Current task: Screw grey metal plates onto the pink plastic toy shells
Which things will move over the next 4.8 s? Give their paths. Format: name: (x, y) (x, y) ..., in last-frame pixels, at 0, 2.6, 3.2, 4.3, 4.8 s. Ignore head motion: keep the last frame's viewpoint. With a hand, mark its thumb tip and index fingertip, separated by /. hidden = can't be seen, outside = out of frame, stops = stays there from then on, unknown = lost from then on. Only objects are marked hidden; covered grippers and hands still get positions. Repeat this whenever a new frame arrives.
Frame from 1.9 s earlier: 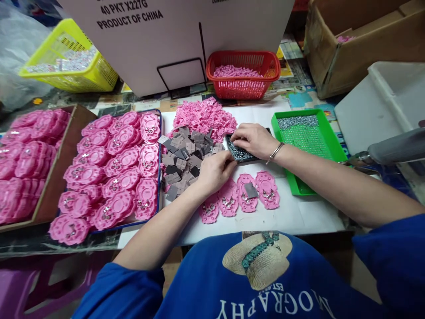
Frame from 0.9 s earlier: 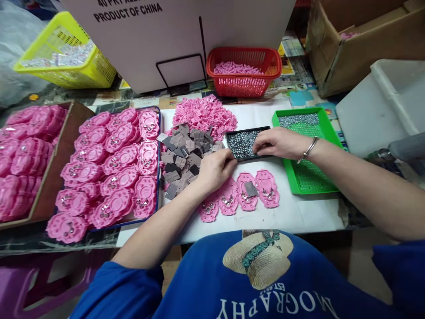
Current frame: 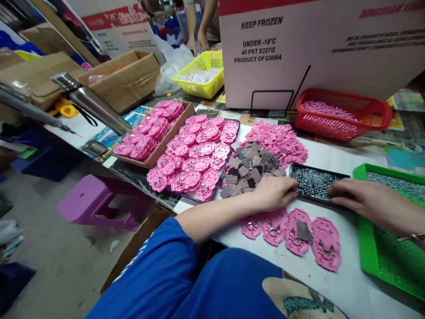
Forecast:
small black tray of screws: (319, 186) (330, 191) (324, 184) stops
left hand: (298, 195)/(295, 194) (307, 200)/(297, 197) (296, 192)/(292, 194) stops
right hand: (325, 195)/(327, 197) (308, 203)/(315, 188) (310, 208)/(315, 185) (316, 207)/(326, 181) (302, 204)/(301, 177)

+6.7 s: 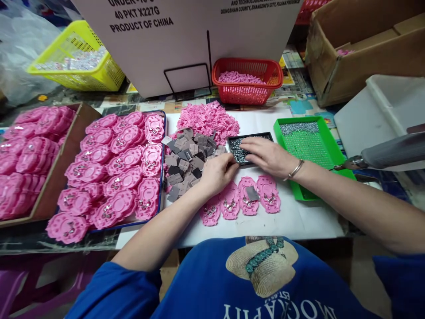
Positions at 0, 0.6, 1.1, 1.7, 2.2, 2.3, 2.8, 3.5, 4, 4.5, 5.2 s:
right hand: (245, 158)/(238, 149) (239, 167)/(237, 148) (249, 162)/(249, 143) (240, 169)/(245, 143) (238, 180)/(238, 153) (244, 174)/(242, 150) (264, 160)/(250, 157) (263, 152)/(260, 154) (240, 159)/(236, 159) (256, 157)/(252, 160) (239, 152)/(235, 154)

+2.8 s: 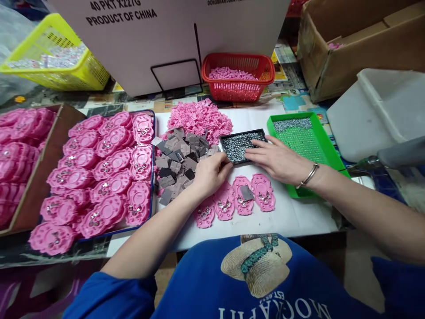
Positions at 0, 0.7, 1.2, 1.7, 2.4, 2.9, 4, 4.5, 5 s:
right hand: (258, 159)/(243, 156) (256, 151)/(254, 152) (233, 158)/(230, 159) (250, 156)/(246, 159) (232, 152)/(229, 153) (234, 166)/(228, 149) (248, 180)/(248, 153) (238, 185)/(237, 156) (248, 169)/(249, 144)

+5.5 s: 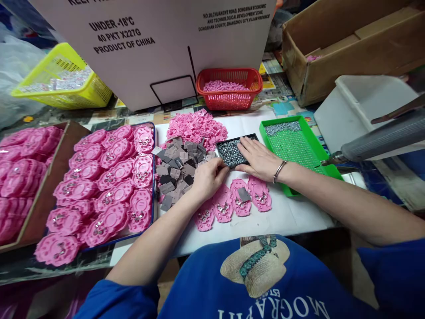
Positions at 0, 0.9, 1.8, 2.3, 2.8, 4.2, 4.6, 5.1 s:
small black tray of screws: (239, 152) (239, 152) (239, 150) (238, 152) (238, 151) (242, 154) (244, 159) (241, 157)
left hand: (226, 168)/(224, 171) (226, 168)/(224, 171) (226, 168)/(223, 172) (226, 169)/(224, 172) (225, 168)/(223, 172) (229, 148)/(228, 150) (260, 133)/(259, 137) (256, 133)/(261, 138)
right hand: (234, 170)/(238, 146) (235, 169)/(241, 145) (247, 179)/(242, 161) (240, 156)/(238, 160) (242, 154)/(241, 156) (249, 161)/(250, 164) (254, 167)/(255, 168) (252, 160)/(253, 161)

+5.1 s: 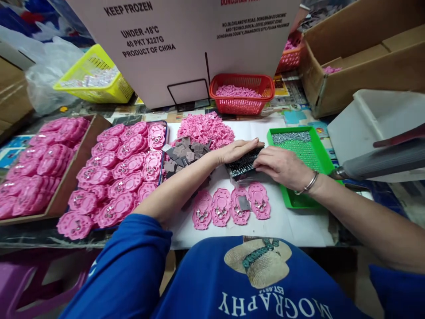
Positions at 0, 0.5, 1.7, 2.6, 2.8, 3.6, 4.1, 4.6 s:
left hand: (260, 141)/(267, 147) (258, 137)/(268, 150) (260, 126)/(267, 139) (256, 119)/(266, 134) (255, 118)/(267, 133) (250, 111)/(261, 129) (246, 111)/(254, 128) (232, 127)/(236, 128)
right hand: (255, 167)/(255, 169) (255, 162)/(254, 165) (234, 164)/(232, 165) (232, 160)/(234, 159) (239, 167)/(243, 165) (245, 163)/(251, 162) (252, 150)/(243, 150) (264, 161)/(267, 162)

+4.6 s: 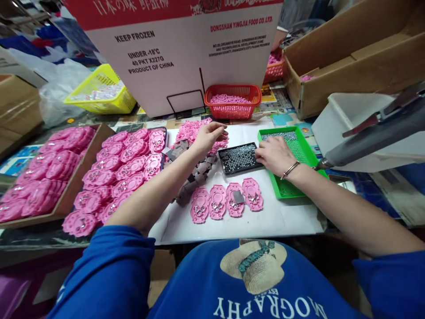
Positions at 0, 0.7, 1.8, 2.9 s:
left hand: (225, 129)/(228, 130) (231, 171)/(230, 173) (228, 173)/(227, 175) (237, 166)/(231, 162)
right hand: (255, 158)/(258, 160) (253, 156)/(257, 158) (244, 157)/(245, 157) (244, 162)/(248, 162)

